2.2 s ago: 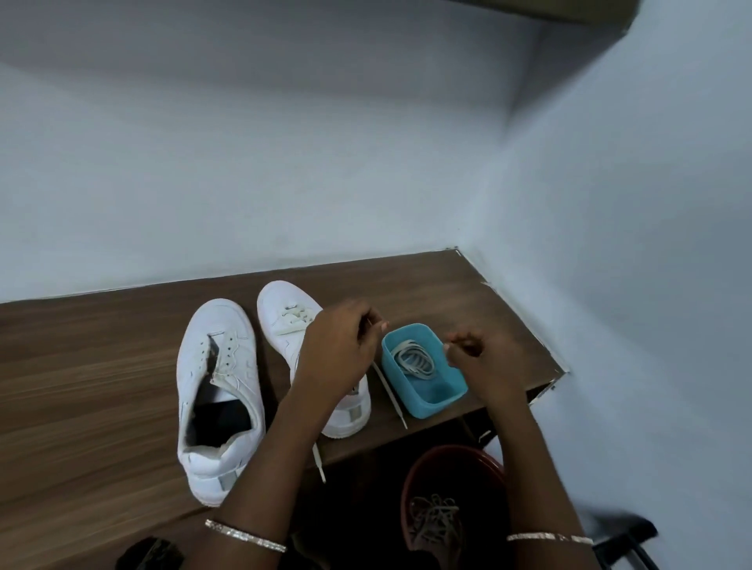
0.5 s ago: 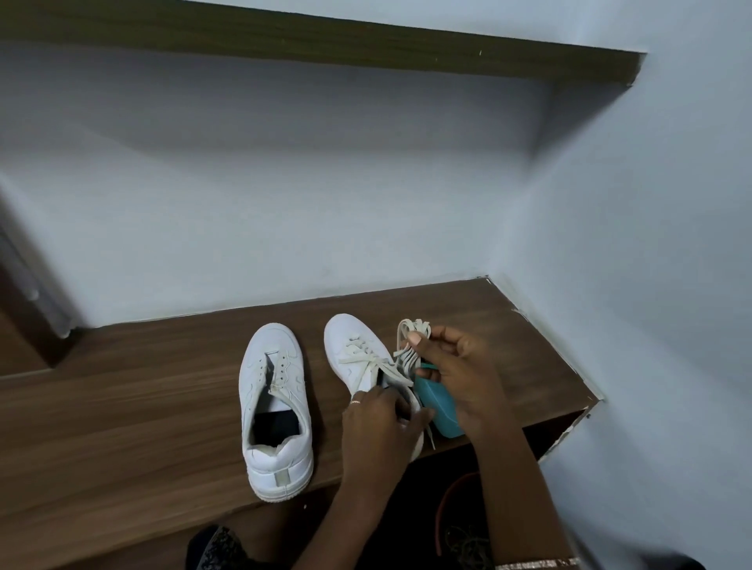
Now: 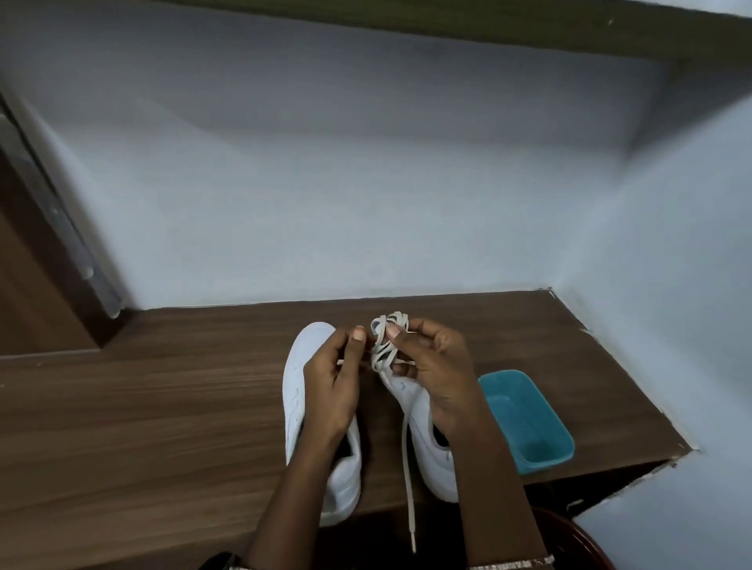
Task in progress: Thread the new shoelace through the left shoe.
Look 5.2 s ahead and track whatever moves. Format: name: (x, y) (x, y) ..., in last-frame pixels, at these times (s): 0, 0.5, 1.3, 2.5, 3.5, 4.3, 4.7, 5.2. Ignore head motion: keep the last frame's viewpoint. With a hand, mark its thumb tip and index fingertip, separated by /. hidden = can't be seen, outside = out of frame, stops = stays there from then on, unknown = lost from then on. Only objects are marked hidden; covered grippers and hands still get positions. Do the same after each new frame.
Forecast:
white shoelace: (385, 338) (363, 328) (365, 334) (367, 388) (367, 440) (337, 366) (335, 369) (362, 418)
white sneaker: (308, 417) (308, 417) (308, 417) (308, 417) (321, 423) stops
left hand: (356, 329)/(373, 342) (332, 308)/(338, 316) (205, 322)/(219, 327) (279, 331)/(285, 338) (304, 370)/(305, 368) (295, 357)/(304, 367) (300, 363)/(301, 362) (220, 347)/(226, 344)
right hand: (389, 328)/(386, 322) (376, 320)/(368, 316) (462, 299)/(458, 304) (445, 290)/(420, 293) (318, 357)/(315, 352) (319, 360)/(320, 363) (313, 367)/(314, 361) (321, 362)/(326, 355)

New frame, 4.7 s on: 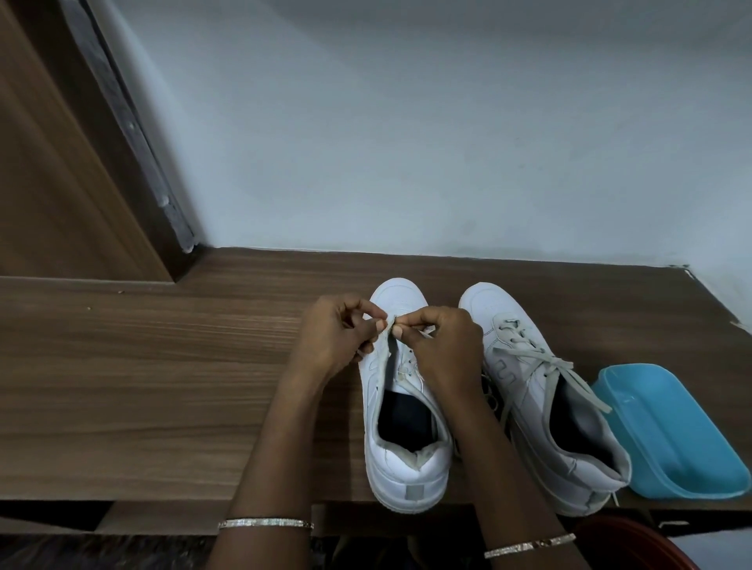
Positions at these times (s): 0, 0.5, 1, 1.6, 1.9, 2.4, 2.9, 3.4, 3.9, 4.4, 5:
white shoelace: (423, 334) (454, 396) (455, 378) (458, 388) (451, 369) (453, 374) (446, 352) (444, 347) (421, 314) (419, 305) (416, 306)
left hand: (380, 322)/(382, 320) (294, 293)/(301, 291) (277, 280)/(280, 278) (354, 302)/(352, 312) (262, 281)/(268, 291) (378, 317)/(375, 317) (333, 283)/(332, 278) (419, 308)/(413, 302) (355, 300)/(358, 309) (409, 294)/(403, 298) (374, 297)/(383, 265)
right hand: (394, 328)/(397, 322) (406, 324)/(412, 317) (434, 303)/(439, 294) (419, 310)/(419, 299) (435, 312)/(439, 298) (422, 314)/(424, 301) (434, 313)/(437, 301) (423, 312)/(423, 300) (457, 315)/(456, 325) (431, 300)/(432, 313) (442, 287)/(441, 307)

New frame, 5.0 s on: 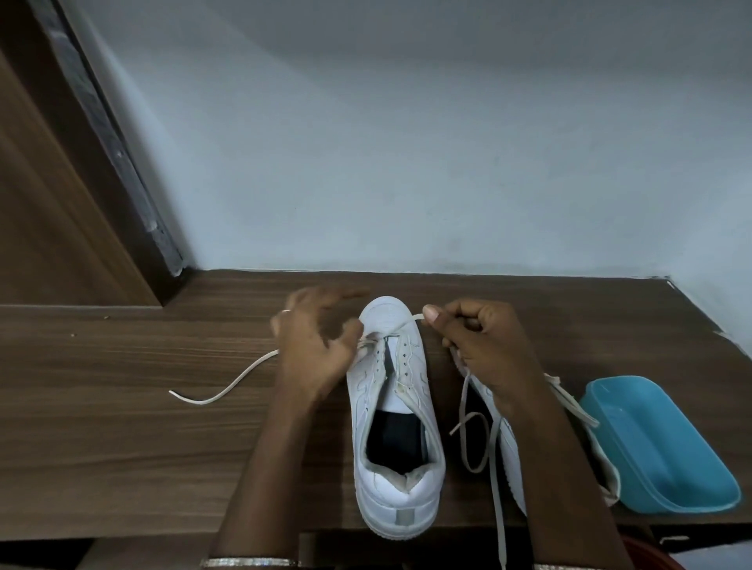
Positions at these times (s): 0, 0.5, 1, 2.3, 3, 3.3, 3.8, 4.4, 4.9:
white shoelace: (402, 326) (319, 359) (291, 356) (288, 355) (290, 358) (291, 359) (291, 359) (376, 345) (359, 356)
left hand: (360, 317)/(368, 285) (276, 312)/(290, 327) (394, 325)/(400, 296) (378, 324)/(381, 324) (390, 337)/(389, 343) (394, 339)/(395, 350) (400, 342)/(400, 347) (363, 316)/(363, 318) (307, 333)/(326, 322)
right hand: (427, 305)/(427, 326) (448, 301)/(444, 321) (408, 315)/(408, 311) (406, 327)/(414, 324) (410, 343)/(406, 350) (418, 350)/(409, 355) (416, 339)/(410, 347) (453, 314)/(446, 311) (451, 314)/(446, 311)

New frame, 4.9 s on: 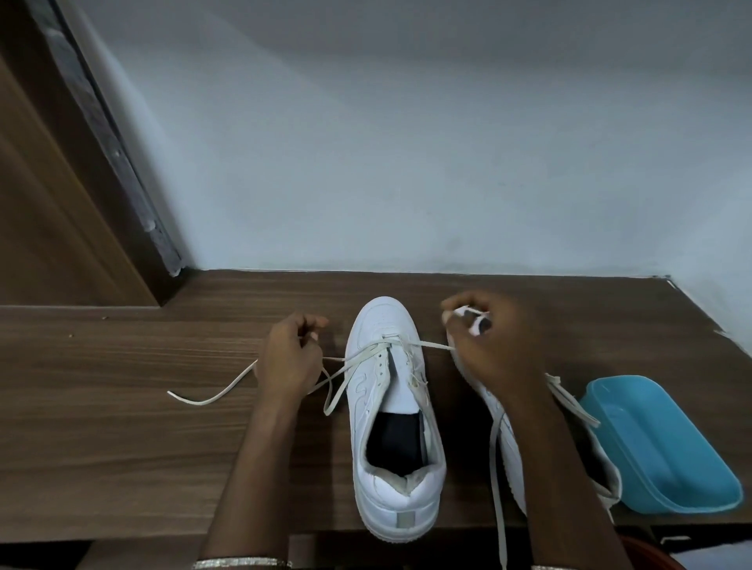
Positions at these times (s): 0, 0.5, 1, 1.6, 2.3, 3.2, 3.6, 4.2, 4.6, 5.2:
white shoelace: (358, 356) (354, 357) (356, 353) (366, 344) (369, 341) (389, 338) (380, 339) (385, 332) stops
left hand: (306, 333)/(325, 322) (290, 337)/(314, 318) (277, 360)/(299, 343) (290, 317)/(294, 318) (332, 354)/(336, 358) (357, 330)/(351, 321) (346, 319)/(348, 346) (338, 309)/(352, 337) (333, 299)/(365, 329) (322, 296)/(313, 321)
right hand: (451, 313)/(446, 310) (470, 294)/(462, 298) (427, 322)/(425, 320) (486, 294)/(477, 299) (412, 330)/(418, 327) (432, 323)/(437, 339) (435, 325)/(440, 343) (430, 322)/(435, 314) (487, 316)/(471, 287) (451, 346)/(437, 340)

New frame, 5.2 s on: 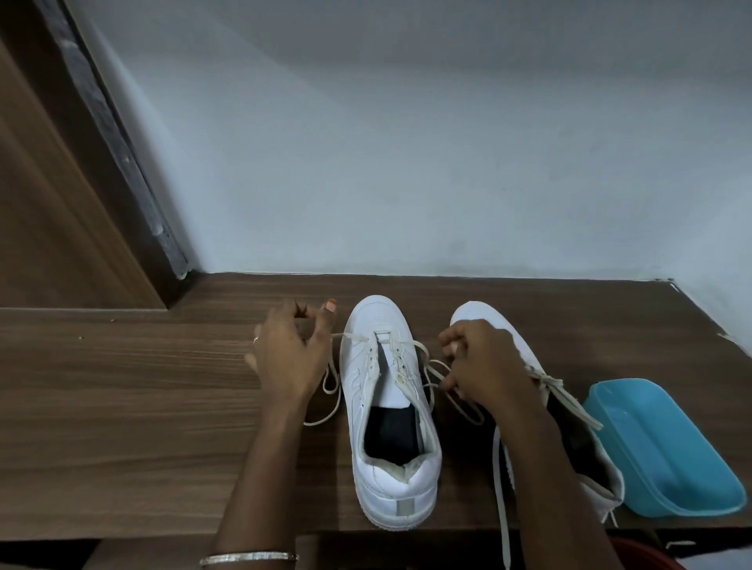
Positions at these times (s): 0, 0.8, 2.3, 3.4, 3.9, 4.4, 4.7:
white shoelace: (383, 335) (384, 335) (416, 350) (394, 353) (385, 349) (328, 347) (332, 341)
left hand: (328, 299)/(318, 323) (300, 302)/(301, 324) (353, 364)/(362, 361) (352, 345)/(365, 347) (344, 338)/(347, 345) (245, 306)/(246, 306) (349, 342)/(341, 328)
right hand: (454, 348)/(441, 343) (456, 300)/(453, 291) (418, 324)/(416, 321) (378, 348)/(375, 355) (373, 349)/(374, 343) (374, 346)/(380, 345) (374, 348)/(381, 347)

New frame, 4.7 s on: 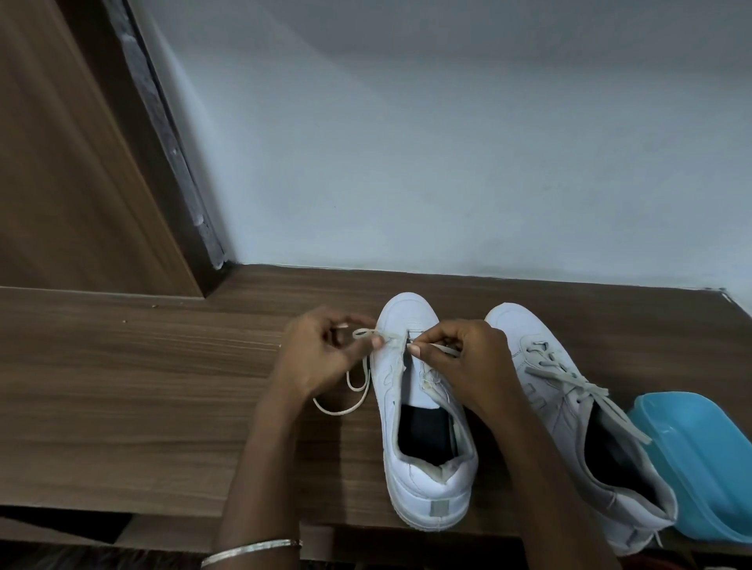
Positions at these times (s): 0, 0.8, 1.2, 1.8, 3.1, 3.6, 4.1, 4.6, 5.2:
white shoelace: (367, 336) (369, 340) (375, 339) (370, 334) (363, 367) (363, 370) (368, 350) (365, 382) (366, 381)
left hand: (383, 338)/(376, 324) (290, 289)/(293, 298) (386, 333)/(383, 330) (350, 295)/(366, 314) (382, 341)/(384, 347) (382, 351)/(385, 361) (375, 372)/(359, 388) (397, 357)/(396, 352) (396, 346)/(395, 356)
right hand: (408, 345)/(415, 344) (465, 337)/(460, 325) (451, 344)/(450, 337) (449, 331)/(450, 315) (420, 341)/(421, 338) (422, 340)/(417, 343) (435, 343)/(420, 335) (427, 334)/(422, 335) (433, 334)/(431, 336)

